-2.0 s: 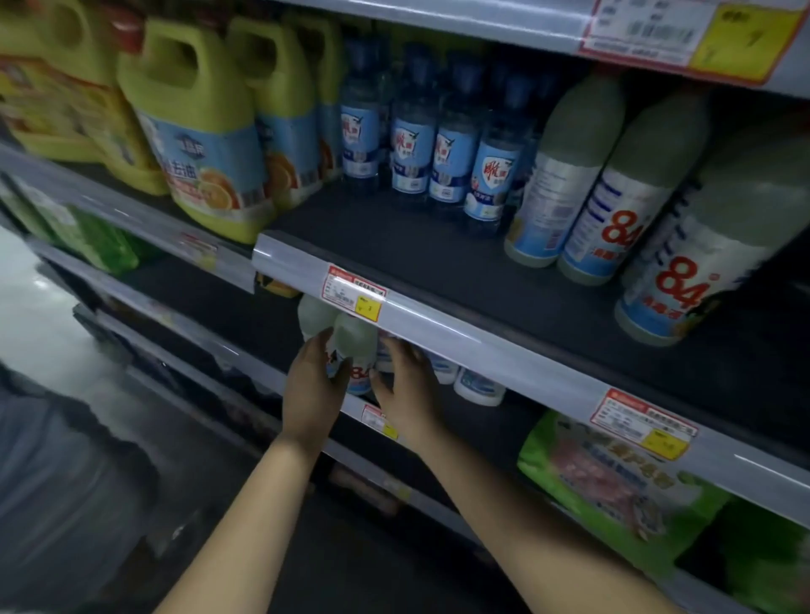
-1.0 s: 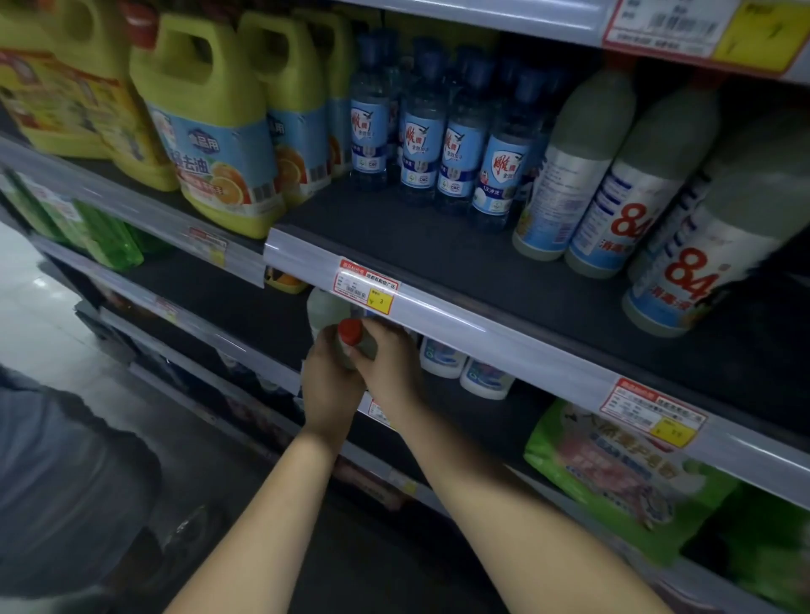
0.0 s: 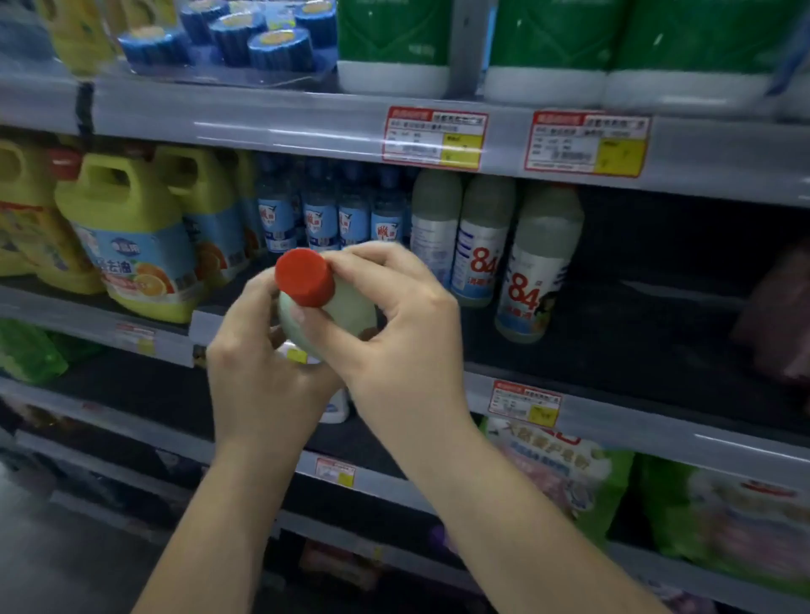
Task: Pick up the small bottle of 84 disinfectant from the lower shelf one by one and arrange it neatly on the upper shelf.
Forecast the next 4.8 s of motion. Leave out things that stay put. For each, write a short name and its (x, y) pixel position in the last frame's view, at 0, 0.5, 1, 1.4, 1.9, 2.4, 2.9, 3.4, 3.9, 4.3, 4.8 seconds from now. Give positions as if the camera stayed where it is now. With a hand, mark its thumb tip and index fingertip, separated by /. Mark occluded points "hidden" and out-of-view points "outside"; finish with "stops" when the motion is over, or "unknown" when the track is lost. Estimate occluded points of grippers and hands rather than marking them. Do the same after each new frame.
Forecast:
small red-capped 84 disinfectant bottle: (327, 317) (464, 276) (477, 255) stops
small red-capped 84 disinfectant bottle: (263, 389) (263, 389) (263, 389) (263, 389) (263, 389) (263, 389) (263, 389) (265, 387) (252, 398) (212, 382) (289, 296)
left hand: (344, 322)/(323, 272) (470, 297)/(451, 245) (489, 273)/(479, 228) (482, 304)/(471, 265) (477, 298)/(471, 269) (419, 316)/(385, 260) (283, 400)/(257, 371) (289, 387)/(248, 368) (276, 403)/(243, 392) (243, 393)/(195, 367) (313, 308)/(265, 253)
right hand: (288, 298)/(302, 259) (452, 249)/(462, 221) (466, 261)/(500, 206) (470, 306)/(501, 261) (478, 318)/(495, 277) (435, 329)/(439, 285) (292, 402)/(279, 384) (304, 420)/(293, 397) (304, 427)/(287, 406) (266, 417)/(264, 377) (291, 354)/(320, 294)

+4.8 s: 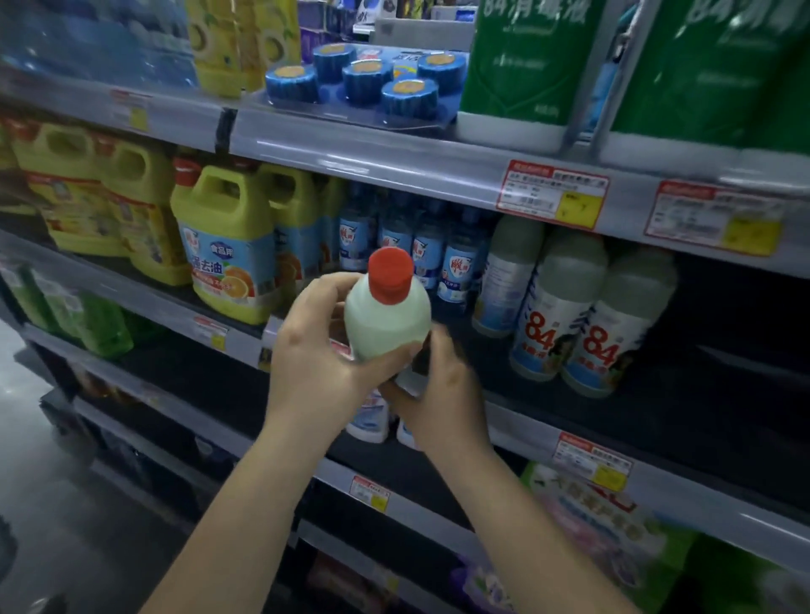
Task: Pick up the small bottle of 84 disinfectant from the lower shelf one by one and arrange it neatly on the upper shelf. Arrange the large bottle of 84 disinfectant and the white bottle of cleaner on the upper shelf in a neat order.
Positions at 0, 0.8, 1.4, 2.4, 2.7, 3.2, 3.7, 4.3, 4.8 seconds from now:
small red-capped 84 disinfectant bottle: (386, 323) (485, 290) (481, 292) (497, 288) (498, 289) (528, 308) stops
large green-and-white 84 disinfectant bottle: (690, 76) (690, 76) (690, 76) (690, 76) (690, 76) (690, 76) (690, 76) outside outside
large green-and-white 84 disinfectant bottle: (782, 101) (782, 101) (782, 101) (782, 101) (782, 101) (782, 101) (782, 101) outside outside
left hand: (421, 342)/(385, 285) (507, 308)/(481, 263) (488, 332)/(469, 309) (504, 322)/(471, 312) (496, 323)/(475, 306) (516, 313)/(495, 263) (624, 160)/(631, 88) (742, 56)/outside (774, 41)/(696, 26)
right hand: (372, 376)/(405, 322) (459, 342)/(487, 311) (471, 342)/(495, 302) (488, 342)/(510, 299) (490, 346)/(503, 301) (492, 346)/(522, 283) (652, 209)/(694, 98) outside outside

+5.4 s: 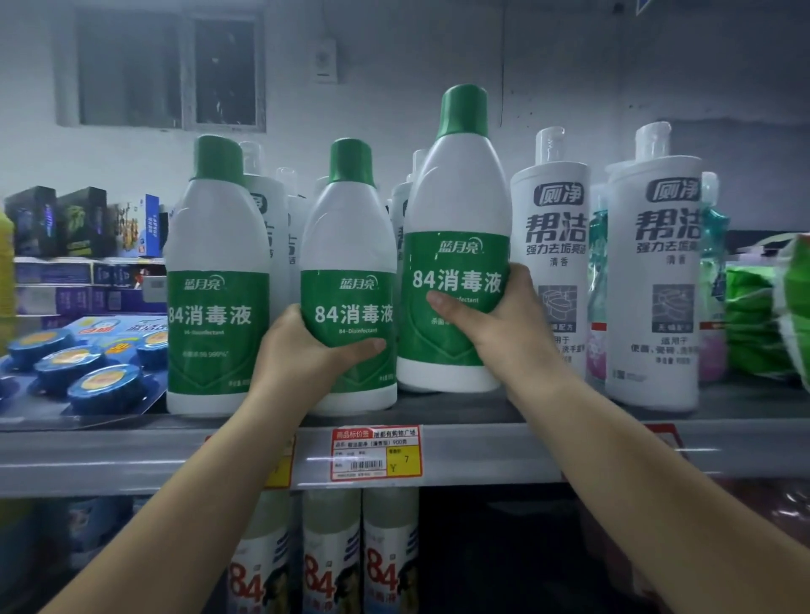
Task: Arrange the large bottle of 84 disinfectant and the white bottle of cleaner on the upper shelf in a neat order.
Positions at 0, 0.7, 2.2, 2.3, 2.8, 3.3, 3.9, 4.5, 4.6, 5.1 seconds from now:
large green-and-white 84 disinfectant bottle: (347, 285) (507, 192) (729, 260) (717, 267) (683, 274) (713, 279) (719, 283) stops
large green-and-white 84 disinfectant bottle: (456, 247) (670, 193) outside outside (791, 281) outside (807, 284) stops
large green-and-white 84 disinfectant bottle: (216, 281) (216, 281) (216, 281) (216, 281) (216, 281) (216, 281) (216, 281) (225, 275) (224, 278) (330, 217)
left hand: (384, 341)/(341, 313) (566, 267)/(519, 220) (798, 322)/(721, 291) (785, 324)/(710, 294) (744, 317)/(677, 296) (788, 328)/(740, 266) (640, 323)/(635, 242) (284, 293)/(164, 239) (283, 294)/(155, 247) (387, 243)/(284, 178)
right hand: (424, 292)/(471, 261) (623, 260)/(686, 216) outside (805, 303)/outside (762, 325)/outside (785, 324)/outside (647, 305)/(662, 228) (397, 310)/(383, 238) (381, 324)/(369, 250) (367, 323)/(405, 217)

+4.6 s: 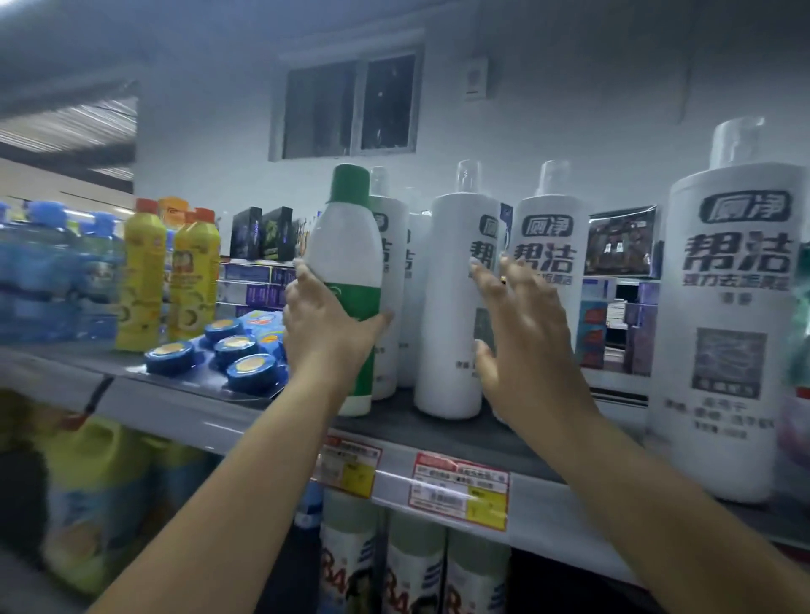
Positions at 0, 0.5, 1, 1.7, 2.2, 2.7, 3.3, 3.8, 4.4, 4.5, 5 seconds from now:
large green-and-white 84 disinfectant bottle: (344, 289) (438, 238) (798, 245) outside outside (706, 295) (668, 315) (680, 327) (707, 317) stops
white toilet cleaner bottle: (725, 323) (725, 323) (719, 321) (711, 319) (589, 280) (393, 288) (371, 291) stops
left hand: (392, 308)/(295, 260) (493, 265)/(396, 199) outside/(705, 197) (780, 338)/(701, 295) (654, 307)/(580, 257) (438, 295)/(379, 261) (410, 304)/(378, 276) (422, 303)/(356, 273) (702, 389)/(686, 300) (791, 382)/(781, 302) outside
right hand: (483, 349)/(476, 271) (460, 349)/(517, 237) (661, 369)/(703, 286) outside (767, 391)/(794, 313) (632, 378)/(668, 317) (616, 395)/(639, 337) (633, 393)/(648, 345) (695, 354)/(765, 275) (804, 358)/outside outside

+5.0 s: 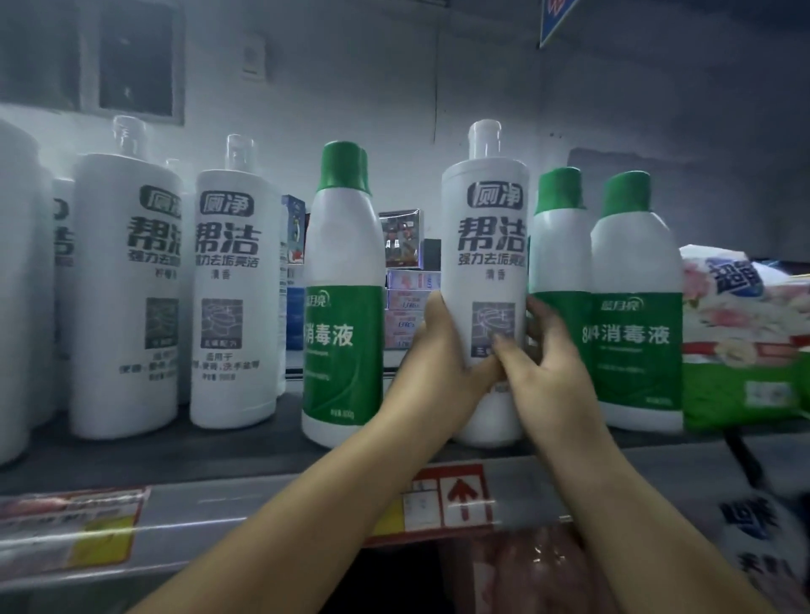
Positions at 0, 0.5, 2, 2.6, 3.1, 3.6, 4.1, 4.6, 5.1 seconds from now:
large green-and-white 84 disinfectant bottle: (559, 279) (559, 279) (559, 279) (559, 279) (559, 279) (559, 279) (559, 279) (553, 306) (537, 237)
white toilet cleaner bottle: (486, 294) (383, 150) (114, 286) stops
left hand: (511, 347)/(471, 301) (415, 254)/(341, 120) (144, 352)/(70, 259) (371, 346)/(336, 267) (387, 365)/(333, 308) (383, 347)/(322, 307) (378, 355)/(298, 288) (383, 342)/(336, 265) (391, 335)/(413, 298)
right hand: (487, 329)/(506, 288) (374, 204)/(422, 133) (117, 351)/(151, 282) (339, 329)/(379, 271) (365, 335)/(363, 312) (366, 338)/(378, 327) (525, 215)/(586, 156) (514, 299)/(590, 225) (501, 226)/(574, 128)

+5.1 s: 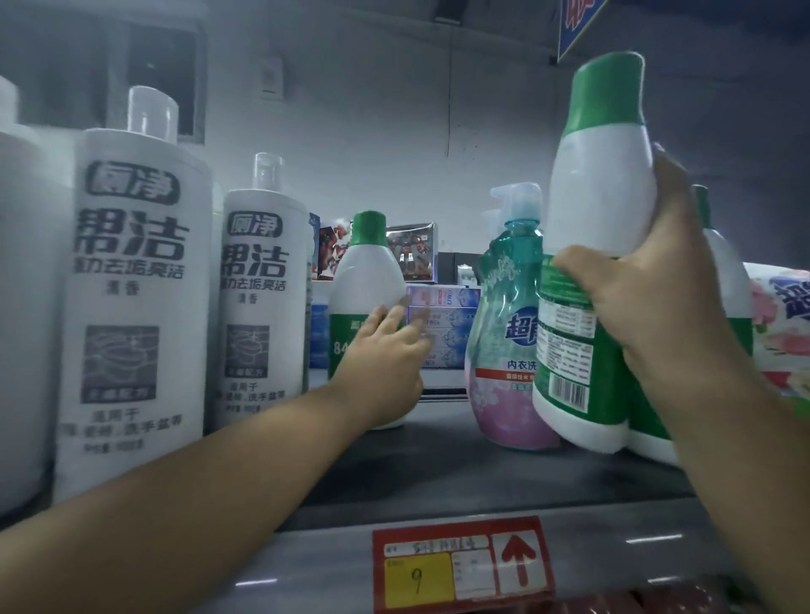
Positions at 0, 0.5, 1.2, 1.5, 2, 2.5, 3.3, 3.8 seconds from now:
large green-and-white 84 disinfectant bottle: (597, 260) (467, 302) (449, 329) (447, 329) (435, 328) stops
large green-and-white 84 disinfectant bottle: (367, 317) (369, 322) (361, 317) (359, 318) (348, 317) stops
left hand: (421, 359)/(443, 320) (408, 334)/(340, 263) (409, 322)/(327, 249) (407, 322)/(329, 248) (408, 308)/(332, 245) (414, 276)/(419, 266) (437, 306)/(410, 272) (436, 315)/(422, 291)
right hand: (551, 246)/(634, 140) (428, 292)/(502, 210) (420, 313)/(479, 239) (421, 311)/(482, 241) (411, 311)/(471, 244) (403, 293)/(453, 234) (408, 338)/(456, 253) (430, 287)/(461, 257)

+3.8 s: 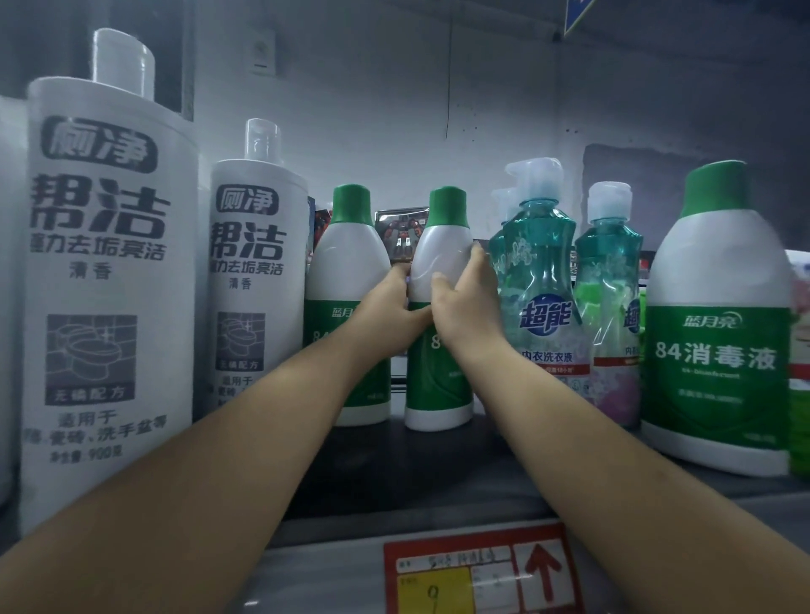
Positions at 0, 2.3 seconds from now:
left hand: (445, 303)/(429, 276) (446, 300)/(455, 211)
right hand: (439, 272)/(471, 240) (451, 260)/(476, 212)

